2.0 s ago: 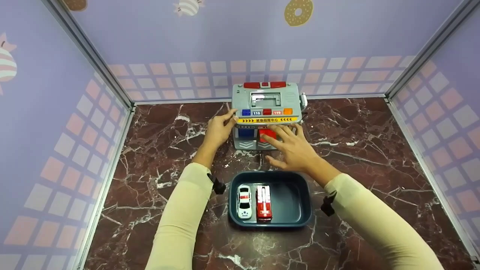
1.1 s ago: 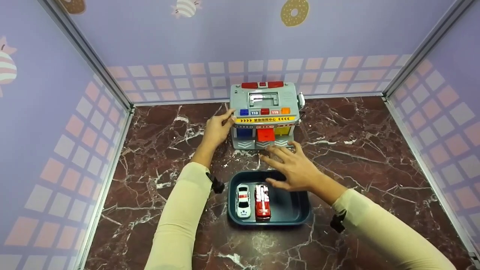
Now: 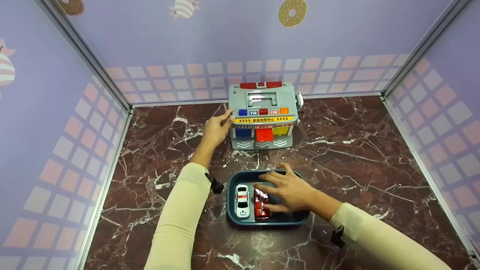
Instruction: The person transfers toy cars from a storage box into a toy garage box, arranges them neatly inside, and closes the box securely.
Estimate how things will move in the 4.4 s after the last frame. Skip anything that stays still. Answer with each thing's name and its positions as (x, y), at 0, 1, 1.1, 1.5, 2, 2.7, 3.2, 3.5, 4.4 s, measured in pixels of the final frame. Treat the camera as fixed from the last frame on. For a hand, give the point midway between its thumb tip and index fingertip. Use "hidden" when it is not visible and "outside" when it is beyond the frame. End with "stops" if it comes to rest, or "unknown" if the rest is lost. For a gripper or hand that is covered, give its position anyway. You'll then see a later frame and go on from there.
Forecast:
red toy fire truck: (261, 202) (260, 201) (260, 201) (260, 201) (261, 195) (267, 185) (269, 178) (271, 173) (279, 163)
right hand: (255, 193) (255, 200) (255, 201) (255, 203) (256, 197) (262, 187) (264, 180) (266, 176) (274, 162)

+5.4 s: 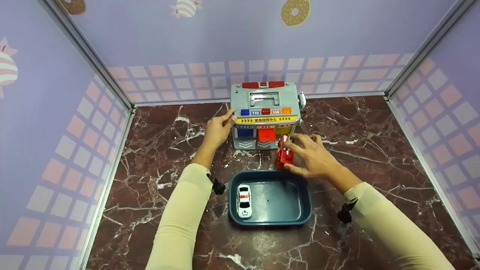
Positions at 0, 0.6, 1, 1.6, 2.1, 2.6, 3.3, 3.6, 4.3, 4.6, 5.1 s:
red toy fire truck: (284, 154) (281, 154) (277, 154) (271, 155) (268, 155) (267, 155) (267, 153) (266, 152) stops
right hand: (281, 152) (276, 150) (272, 151) (266, 152) (263, 151) (262, 151) (264, 153) (265, 151) (267, 151) (267, 156) (268, 157)

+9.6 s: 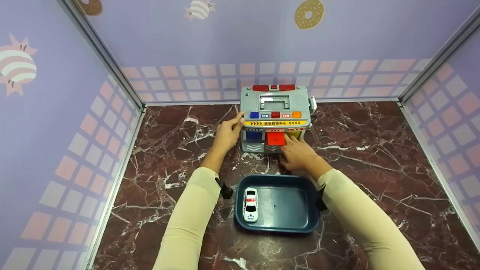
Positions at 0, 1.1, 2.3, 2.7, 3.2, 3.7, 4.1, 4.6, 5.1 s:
right hand: (278, 150) (278, 154) (271, 131) (270, 129) (268, 129) (268, 128) stops

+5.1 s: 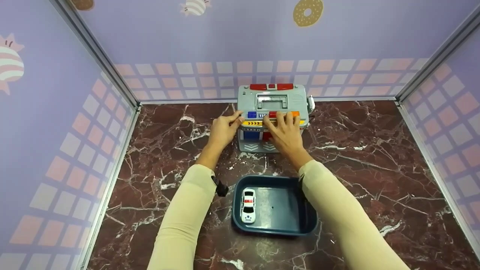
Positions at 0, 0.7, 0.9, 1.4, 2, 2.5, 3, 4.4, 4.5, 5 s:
right hand: (265, 124) (265, 123) (266, 121) (265, 122) (266, 126) (268, 124) (262, 123) (243, 131) stops

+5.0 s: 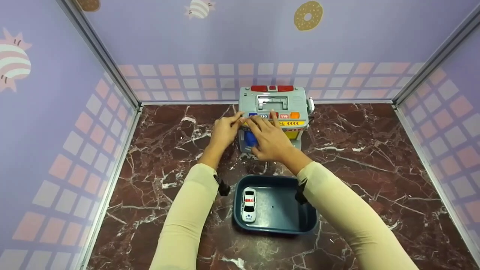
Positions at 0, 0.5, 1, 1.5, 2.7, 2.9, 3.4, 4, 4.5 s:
right hand: (246, 130) (245, 133) (245, 142) (249, 155) (246, 189) (245, 193) (243, 203) (242, 207) (241, 208)

